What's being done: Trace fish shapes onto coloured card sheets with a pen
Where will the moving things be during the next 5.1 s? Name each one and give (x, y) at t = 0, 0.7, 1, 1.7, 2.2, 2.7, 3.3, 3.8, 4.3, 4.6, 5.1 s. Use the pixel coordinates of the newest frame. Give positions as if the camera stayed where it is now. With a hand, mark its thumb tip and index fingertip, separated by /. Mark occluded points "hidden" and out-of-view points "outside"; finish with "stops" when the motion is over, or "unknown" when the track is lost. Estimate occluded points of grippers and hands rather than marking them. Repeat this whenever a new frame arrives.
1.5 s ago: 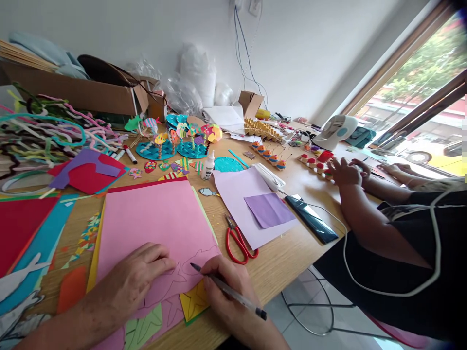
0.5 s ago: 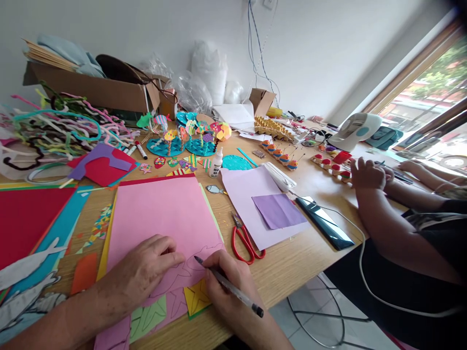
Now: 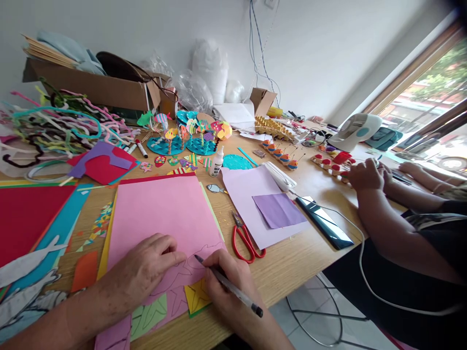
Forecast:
black ballpoint pen with clear barrel: (229, 285) (238, 290) (232, 285) (234, 287) (238, 288) (230, 284) (238, 288) (238, 288) (231, 283) (232, 284) (238, 287)
right hand: (214, 273)/(204, 274) (220, 284)/(211, 284) (214, 273)/(205, 273) (216, 277)/(208, 278) (219, 279)/(210, 281) (211, 270)/(204, 272) (221, 280)/(212, 282) (220, 280)/(213, 282) (212, 270)/(206, 272) (214, 271)/(207, 273) (220, 281)/(213, 283)

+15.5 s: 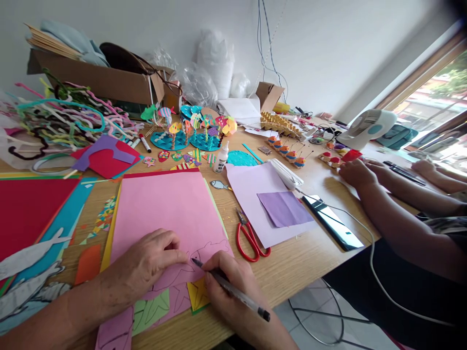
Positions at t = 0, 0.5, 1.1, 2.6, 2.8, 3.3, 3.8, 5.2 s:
black ballpoint pen with clear barrel: (231, 288) (232, 288) (231, 288) (248, 279) (247, 280) (245, 281) stops
left hand: (170, 248)/(188, 262) (171, 247)/(188, 261) (169, 249)/(189, 262) (162, 261)/(191, 270) (175, 269)/(212, 268) (174, 278)/(213, 263) (173, 281)/(210, 264) (180, 273)/(211, 265)
right hand: (215, 275)/(204, 277) (215, 276)/(203, 277) (215, 275)/(203, 277) (227, 264)/(221, 264) (227, 265)/(220, 264) (226, 265)/(218, 267) (225, 265)/(216, 268) (226, 265)/(218, 264)

